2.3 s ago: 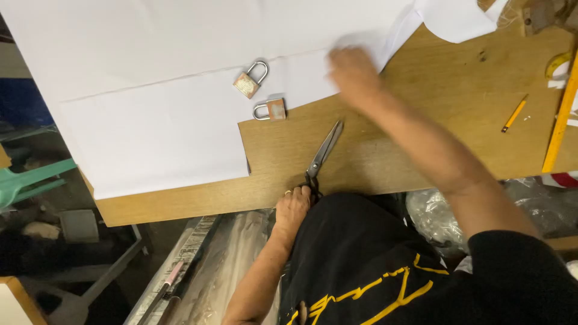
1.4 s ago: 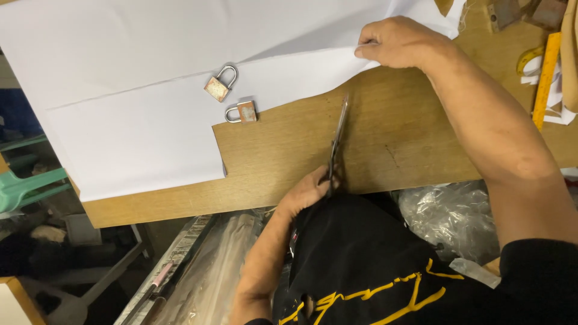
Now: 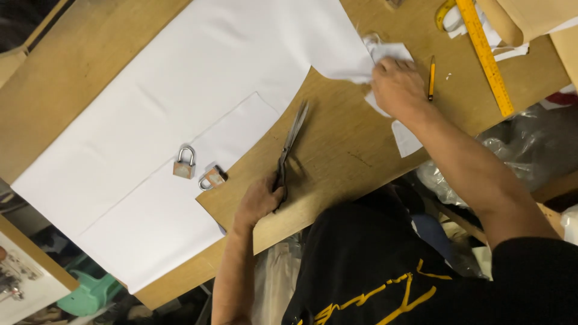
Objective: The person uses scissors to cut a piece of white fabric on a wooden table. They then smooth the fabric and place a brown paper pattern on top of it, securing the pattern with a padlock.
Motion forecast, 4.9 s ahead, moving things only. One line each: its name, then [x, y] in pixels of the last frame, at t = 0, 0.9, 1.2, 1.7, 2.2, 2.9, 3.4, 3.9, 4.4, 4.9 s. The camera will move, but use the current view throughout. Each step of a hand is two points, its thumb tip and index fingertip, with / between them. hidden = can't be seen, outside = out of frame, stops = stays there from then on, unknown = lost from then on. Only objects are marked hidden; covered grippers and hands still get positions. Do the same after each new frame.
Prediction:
black-handled metal scissors: [285, 153] [324, 98] [339, 89] [393, 73] [419, 75] stops
white fabric scrap: [390, 77] [414, 105] [419, 105] [422, 140] [446, 181] hidden hidden [525, 73] stops
metal padlock: [184, 164] [184, 164] [184, 164] [184, 164] [184, 164] [184, 164] [184, 164] [241, 170] [368, 99] [388, 78]
metal padlock: [212, 179] [212, 179] [212, 179] [212, 179] [212, 179] [212, 179] [205, 185] [314, 143] [390, 82] [412, 66]
left hand: [286, 189]/[280, 186] [303, 135]/[297, 133] [315, 133]/[307, 127] [383, 116]/[369, 99] [381, 126]/[377, 114] [282, 191]/[274, 181] [195, 206]/[181, 199] [251, 184]/[235, 169] [379, 118]/[357, 101] [258, 137]/[229, 129]
right hand: [374, 81]/[380, 76] [379, 100]/[376, 92] [390, 101]/[387, 94] [437, 157]/[435, 148] [463, 171]/[460, 164] [347, 141]/[344, 125] [212, 188]/[199, 184] [316, 157]/[316, 138] [385, 101]/[399, 72] [380, 97]/[388, 67]

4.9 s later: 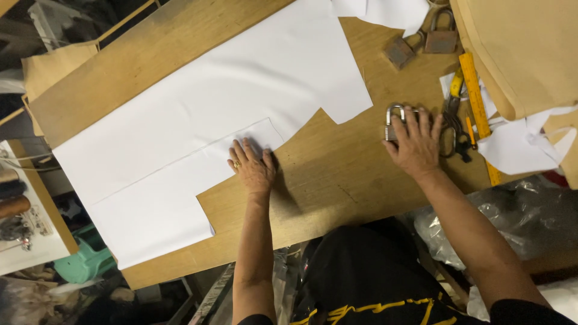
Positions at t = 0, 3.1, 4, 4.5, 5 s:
large white fabric piece: [212, 122] [245, 164] [217, 129] [203, 164] [209, 160]
metal padlock: [394, 125] hidden hidden [417, 122] [417, 122]
metal padlock: [415, 119] hidden hidden [442, 124] [442, 124]
left hand: [268, 152]/[245, 139] [50, 139]/[38, 133] [104, 239]/[98, 227] [135, 254]/[130, 242] [190, 225]/[177, 212]

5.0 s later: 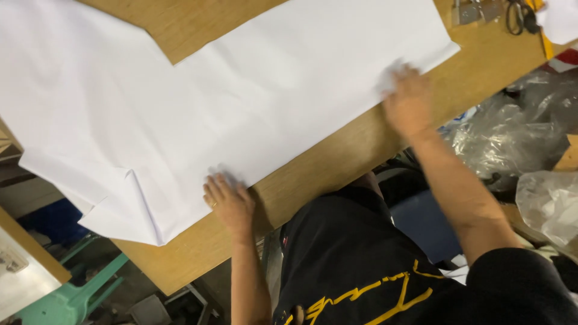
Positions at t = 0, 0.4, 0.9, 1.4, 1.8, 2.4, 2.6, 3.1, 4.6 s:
large white fabric piece: [221, 117] [221, 117] [221, 117] [221, 117] [235, 119] [238, 117] [242, 114] [244, 116] [273, 112]
left hand: [238, 184]/[218, 173] [268, 169]/[241, 158] [278, 166]/[248, 164] [330, 153]/[315, 140] [360, 133]/[353, 125] [369, 61]/[365, 54] [373, 35]/[370, 26] [366, 84]/[365, 68] [299, 156]/[280, 147]
right hand: [388, 90]/[393, 69] [368, 106]/[379, 76] [409, 79]/[418, 46] [454, 65]/[463, 45] [439, 58]/[444, 52] [447, 50]/[448, 54] [445, 49]/[450, 56] [441, 54]/[443, 55] [430, 66]/[454, 52]

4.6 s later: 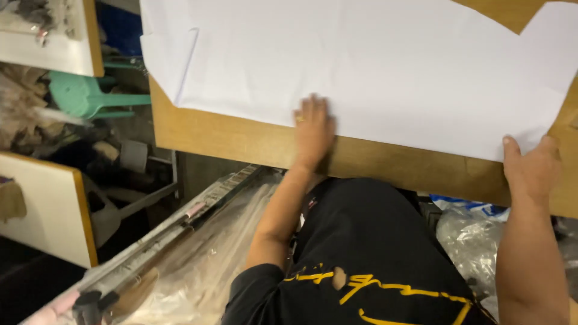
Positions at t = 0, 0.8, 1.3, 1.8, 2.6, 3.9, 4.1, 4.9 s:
large white fabric piece: [343, 68] [314, 54] [313, 50] [313, 50] [313, 50] [340, 54] [346, 57] [352, 56]
left hand: [332, 119]/[324, 99] [230, 104]/[208, 100] [311, 115]/[297, 90] [263, 107]/[239, 89] [271, 105]/[247, 87] [434, 142]/[441, 124] [471, 139]/[476, 122] [554, 109]/[539, 104]
right hand: [509, 137]/[542, 142] [487, 133]/[534, 132] [423, 130]/[451, 113] [475, 136]/[511, 118] [433, 130]/[467, 109] [518, 150]/[536, 147] [535, 146]/[548, 147] [525, 154]/[520, 170]

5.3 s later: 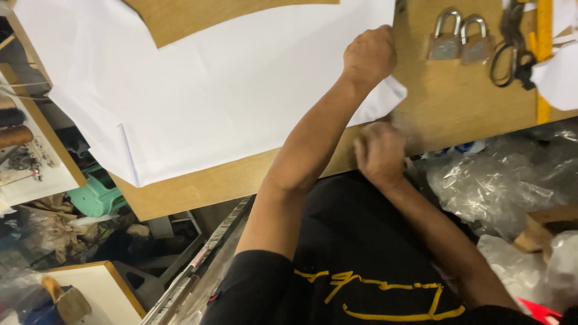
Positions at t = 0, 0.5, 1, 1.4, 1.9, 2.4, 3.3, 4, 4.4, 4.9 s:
large white fabric piece: [208, 95] [175, 108] [182, 111] [182, 122] [178, 111] [164, 111] [169, 131] [163, 133] [161, 137] [161, 137]
left hand: [378, 54]/[383, 46] [222, 84]/[219, 92] [215, 112]/[216, 118] [208, 114]/[208, 123] [212, 94]/[192, 81] [182, 71]/[192, 92] [199, 111]/[193, 118] [197, 111]/[193, 120] stops
right hand: [354, 138]/[368, 128] [288, 157]/[287, 133] [286, 160]/[284, 139] [280, 161]/[286, 140] [280, 162]/[287, 141] [280, 162]/[286, 143] [279, 163]/[281, 143] [269, 169]/[264, 155] [243, 159]/[230, 149] [239, 156]/[224, 147]

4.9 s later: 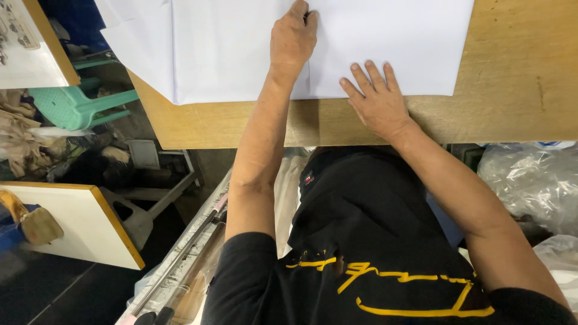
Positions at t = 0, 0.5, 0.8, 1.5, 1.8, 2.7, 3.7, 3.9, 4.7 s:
large white fabric piece: [262, 41] [260, 19] outside stops
left hand: [310, 13]/[305, 25] outside/[304, 2] [313, 26]/[305, 39] [316, 90]/[308, 87] [318, 88]/[305, 78] outside outside [445, 48]/outside outside
right hand: [348, 96]/[342, 79] [349, 95]/[343, 82] [349, 96]/[341, 82] [351, 91]/[353, 65] [486, 28]/outside outside unknown

